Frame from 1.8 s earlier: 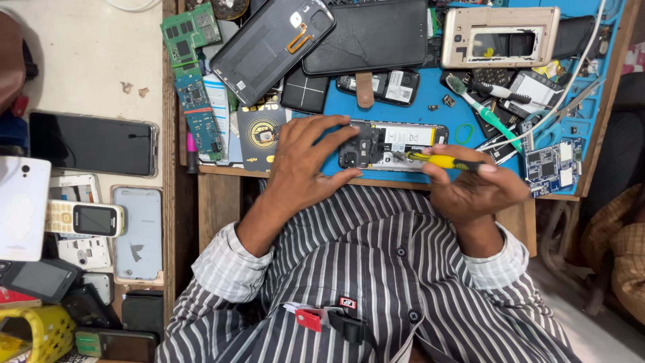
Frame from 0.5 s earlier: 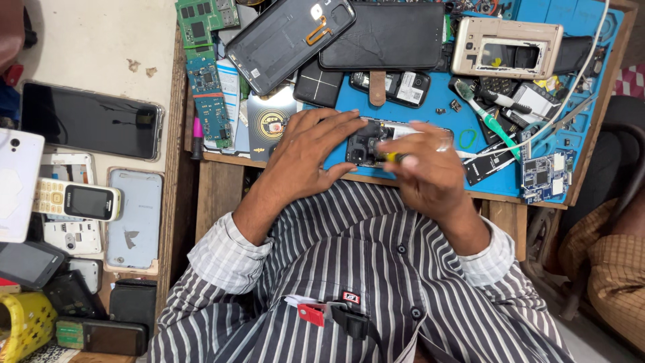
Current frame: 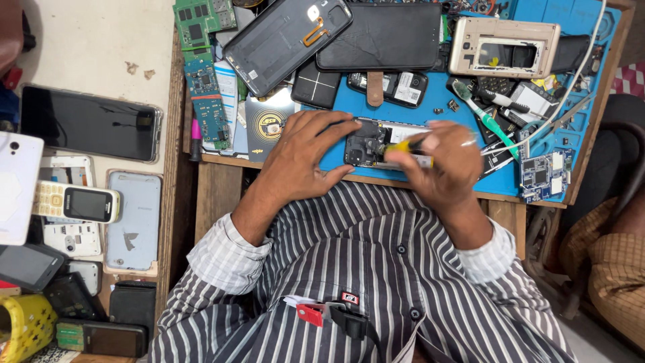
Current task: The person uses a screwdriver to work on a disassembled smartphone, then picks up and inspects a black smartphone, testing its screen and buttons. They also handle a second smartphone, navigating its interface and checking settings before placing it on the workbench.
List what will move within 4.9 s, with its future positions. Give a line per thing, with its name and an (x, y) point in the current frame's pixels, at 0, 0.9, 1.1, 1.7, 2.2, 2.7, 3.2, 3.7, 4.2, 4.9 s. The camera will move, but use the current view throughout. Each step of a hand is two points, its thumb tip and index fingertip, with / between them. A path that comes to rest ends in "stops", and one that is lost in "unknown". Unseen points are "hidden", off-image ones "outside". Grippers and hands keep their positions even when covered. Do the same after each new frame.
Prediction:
yellow and black screwdriver: (405, 147) (392, 157) (406, 148) (430, 117) (446, 94) stops
dark grey phone back cover: (287, 41) (287, 41) (303, 28) (318, 7) (372, 83) (419, 109) (420, 123) (414, 118) (414, 132) (417, 131)
left hand: (347, 172)/(355, 125) (301, 92)/(281, 38) (297, 77)/(274, 9) (307, 78)/outside (358, 134)/(379, 75) (378, 130)/(379, 110) (390, 124)/(386, 103) (374, 128)/(380, 116) (372, 153)/(369, 145) (372, 163)/(374, 154)
right hand: (384, 163)/(419, 141) (383, 166)/(413, 150) (396, 152)/(439, 137) (434, 106)/(434, 78) (378, 176)/(410, 101) (469, 145)/(434, 115) (471, 148)/(434, 120) (432, 164)/(449, 122) (435, 174)/(442, 135) (394, 176)/(383, 164)

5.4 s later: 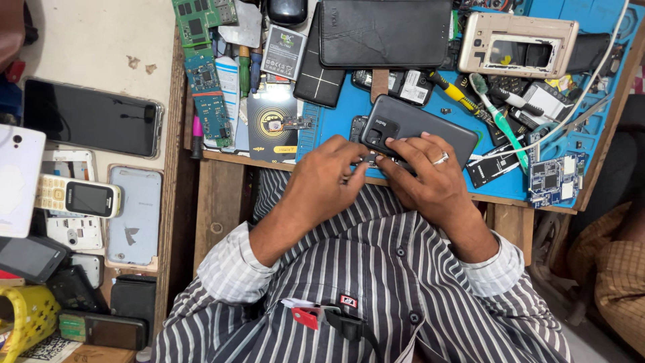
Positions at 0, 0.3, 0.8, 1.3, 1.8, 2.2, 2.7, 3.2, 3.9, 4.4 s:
left hand: (366, 167)/(367, 153) (359, 168)/(361, 150) (363, 163)/(360, 149) (364, 161)/(360, 136) (389, 174)/(392, 143) (385, 165)/(387, 157) (376, 164)/(377, 156) (375, 165)/(373, 156) (361, 168)/(365, 161) (353, 171)/(363, 159)
right hand: (389, 169)/(381, 158) (388, 168)/(383, 158) (393, 165)/(388, 153) (417, 168)/(434, 122) (414, 172)/(439, 126) (414, 172)/(438, 126) (405, 168)/(423, 133) (384, 164)/(382, 159) stops

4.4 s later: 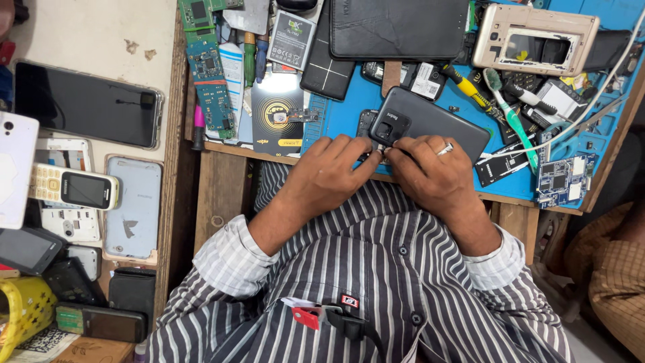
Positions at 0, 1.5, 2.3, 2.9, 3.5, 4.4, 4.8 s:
dark grey phone back cover: (430, 125) (432, 129) (422, 130) (427, 130) (410, 126) (420, 122) (428, 122)
left hand: (364, 164)/(374, 152) (376, 159)/(378, 153) (335, 169)/(349, 156) (351, 164)/(359, 151) (339, 164)/(355, 151) (335, 167)/(351, 146) (332, 167)/(339, 145)
right hand: (396, 157)/(391, 150) (392, 157)/(395, 154) (376, 175)/(374, 165) (383, 170)/(379, 153) (370, 159)/(364, 147) (372, 167)/(373, 156) (375, 167)/(380, 158)

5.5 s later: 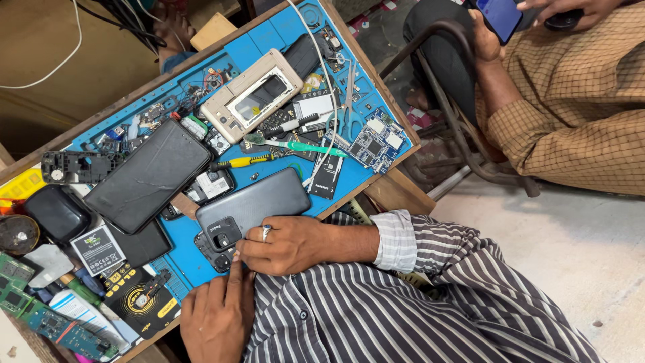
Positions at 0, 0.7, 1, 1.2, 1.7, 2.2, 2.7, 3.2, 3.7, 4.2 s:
dark grey phone back cover: (253, 207) (249, 210) (249, 210) (249, 210) (249, 210) (249, 210) (245, 213) (245, 215) (243, 219) (246, 210)
left hand: (248, 277)/(235, 260) (243, 278)/(229, 261) (244, 280)/(229, 262) (241, 283)/(229, 258) (240, 280)/(230, 254) (251, 270)/(240, 250) (255, 274)/(243, 255) (248, 274)/(236, 259) (239, 245)/(208, 226) (250, 239)/(216, 208)
right hand: (251, 261)/(251, 252) (360, 146)/(354, 131) (495, 47)/(495, 10) (489, 46)/(491, 7) (495, 37)/(502, 1) (282, 235)/(263, 239) (260, 249)/(242, 251) (260, 246)/(244, 249) (259, 245)/(249, 247) (273, 246)/(252, 243)

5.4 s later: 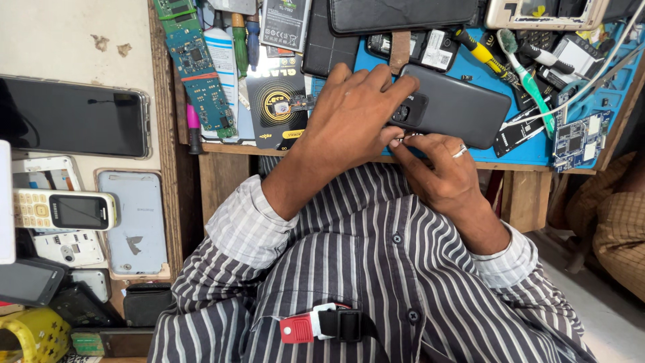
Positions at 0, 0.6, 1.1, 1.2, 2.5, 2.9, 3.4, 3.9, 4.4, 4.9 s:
dark grey phone back cover: (450, 107) (449, 108) (447, 111) (445, 112) (445, 112) (440, 115) (495, 85) (488, 75) (454, 52) outside
disassembled black smartphone: (415, 134) (415, 134) (415, 134) (415, 134) (430, 139) (432, 139) (478, 109) (475, 82) (445, 60) outside
white charging cable: (611, 58) (611, 58) (611, 58) (611, 58) (611, 58) (611, 58) (611, 58) (611, 58) outside outside
left hand: (398, 134)/(408, 82) (398, 135)/(409, 80) (399, 136)/(411, 80) (398, 137)/(410, 81) (390, 126)/(388, 70) (378, 125)/(375, 61) (426, 131)/(424, 33) (483, 96)/(470, 6) (454, 58)/outside (420, 3)/outside
right hand: (403, 156)/(393, 142) (405, 162)/(392, 141) (402, 162)/(398, 146) (407, 166)/(408, 151) (465, 159)/(469, 109) (449, 149)/(463, 103) (495, 143)/(531, 97) (475, 168)/(500, 82) (495, 129)/(520, 122) (495, 133)/(532, 114)

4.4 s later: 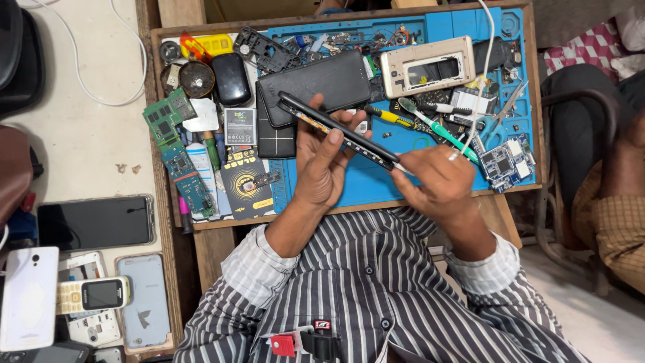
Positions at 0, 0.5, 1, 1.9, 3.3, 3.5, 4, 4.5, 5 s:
dark grey phone back cover: (341, 129) (276, 100) hidden hidden (375, 155) (374, 153) (374, 153) (375, 159) (358, 145)
disassembled black smartphone: (338, 135) (274, 109) (341, 130) (366, 129) (381, 153) (379, 155) (375, 155) (376, 162) (361, 156)
white charging cable: (484, 79) (504, 70) (470, 53) stops
left hand: (337, 133)/(321, 99) (281, 115)/(258, 72) (359, 133)/(326, 99) (340, 134)/(335, 97) (369, 155)/(356, 131) (373, 156)/(365, 130) (375, 157)/(365, 128) (385, 177)/(362, 107) (374, 176)/(360, 110)
right hand: (392, 169)/(404, 159) (396, 172)/(411, 152) (375, 168)/(381, 138) (400, 156)/(386, 139) (358, 197)/(396, 131) (357, 202)/(390, 132) (361, 207)/(377, 144) (374, 217)/(366, 175) (395, 164)/(389, 146)

